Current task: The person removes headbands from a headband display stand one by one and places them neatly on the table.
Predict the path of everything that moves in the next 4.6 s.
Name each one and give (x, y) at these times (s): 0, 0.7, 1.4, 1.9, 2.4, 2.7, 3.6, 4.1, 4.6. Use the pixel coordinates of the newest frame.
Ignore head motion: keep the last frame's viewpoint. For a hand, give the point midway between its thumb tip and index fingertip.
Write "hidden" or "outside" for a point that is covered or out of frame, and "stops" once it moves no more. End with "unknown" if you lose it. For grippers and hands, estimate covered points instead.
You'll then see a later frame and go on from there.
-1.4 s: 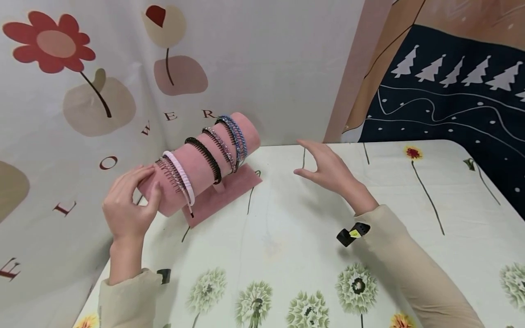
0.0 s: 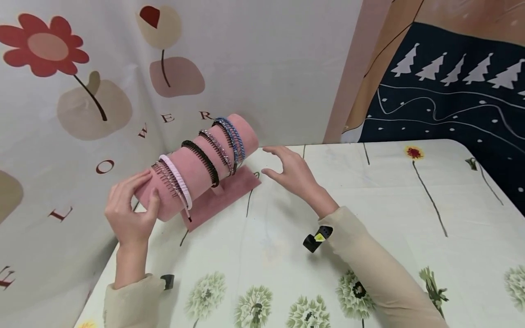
thin blue beaded headband: (236, 132) (236, 132) (236, 132) (236, 132) (236, 132) (236, 133) (242, 123) (245, 119) (251, 111)
right hand: (256, 159) (242, 160) (238, 159) (238, 157) (241, 154) (242, 152) (253, 139) (255, 136) (263, 129)

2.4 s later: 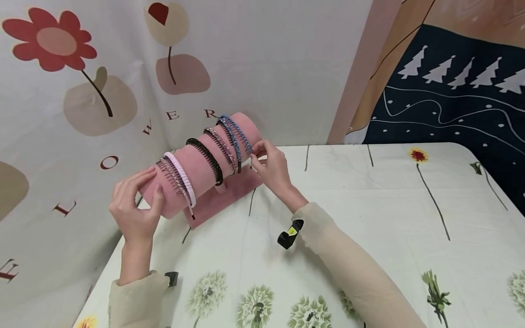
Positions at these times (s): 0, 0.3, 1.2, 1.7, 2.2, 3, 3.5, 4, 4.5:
thin blue beaded headband: (241, 131) (241, 132) (247, 122) (250, 118) (257, 110) (269, 111) (278, 116) (281, 120) (283, 124)
right hand: (246, 153) (246, 151) (258, 138) (260, 135) (268, 128) (281, 133) (289, 138) (294, 142) (297, 145)

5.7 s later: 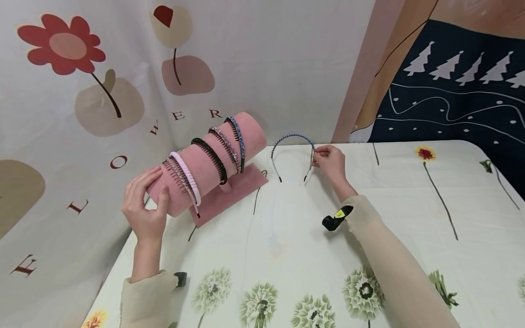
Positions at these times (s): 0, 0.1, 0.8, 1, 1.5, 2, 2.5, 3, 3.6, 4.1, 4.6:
right hand: (308, 152) (308, 153) (308, 157) (309, 157) (309, 155) (309, 155) (305, 153) (294, 153) (279, 156) (272, 159) (263, 164)

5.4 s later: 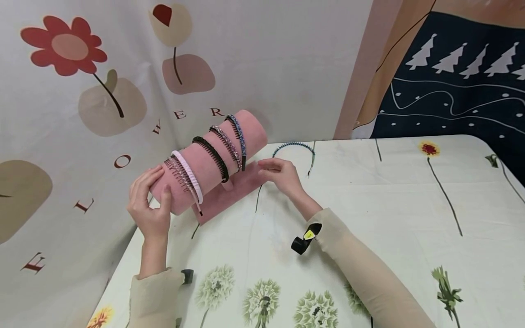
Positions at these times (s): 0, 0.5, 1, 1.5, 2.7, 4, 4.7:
black headband with blue rhinestones: (241, 134) (241, 134) (242, 134) (243, 132) (248, 125) (265, 109) (277, 106)
right hand: (252, 167) (244, 167) (238, 167) (240, 164) (250, 151) (263, 141) (278, 141)

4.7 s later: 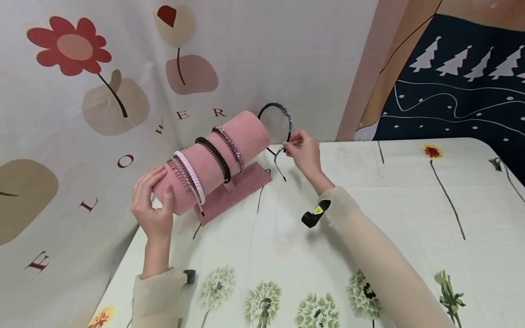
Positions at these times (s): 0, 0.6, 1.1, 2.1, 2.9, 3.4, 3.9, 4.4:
black headband with blue rhinestones: (280, 107) (299, 104) (316, 108) (337, 132) (341, 143) stops
right hand: (280, 142) (304, 143) (325, 147) (346, 165) (347, 171) stops

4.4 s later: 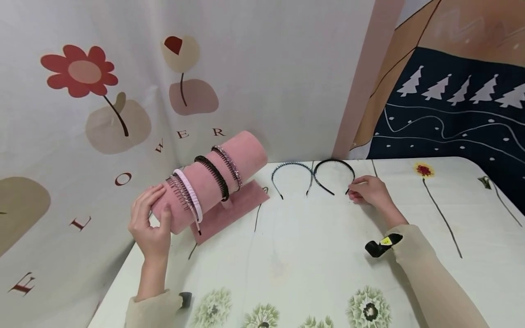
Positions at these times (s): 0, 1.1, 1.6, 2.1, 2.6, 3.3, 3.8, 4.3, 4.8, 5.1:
black headband with pink rhinestones: (231, 161) (231, 161) (231, 161) (231, 161) (235, 155) (256, 137) (269, 128) (291, 126) (324, 133) (342, 138)
right hand: (344, 185) (292, 181) (265, 187) (236, 191) (238, 184) (261, 160) (273, 153) (299, 155) (337, 164) (356, 169)

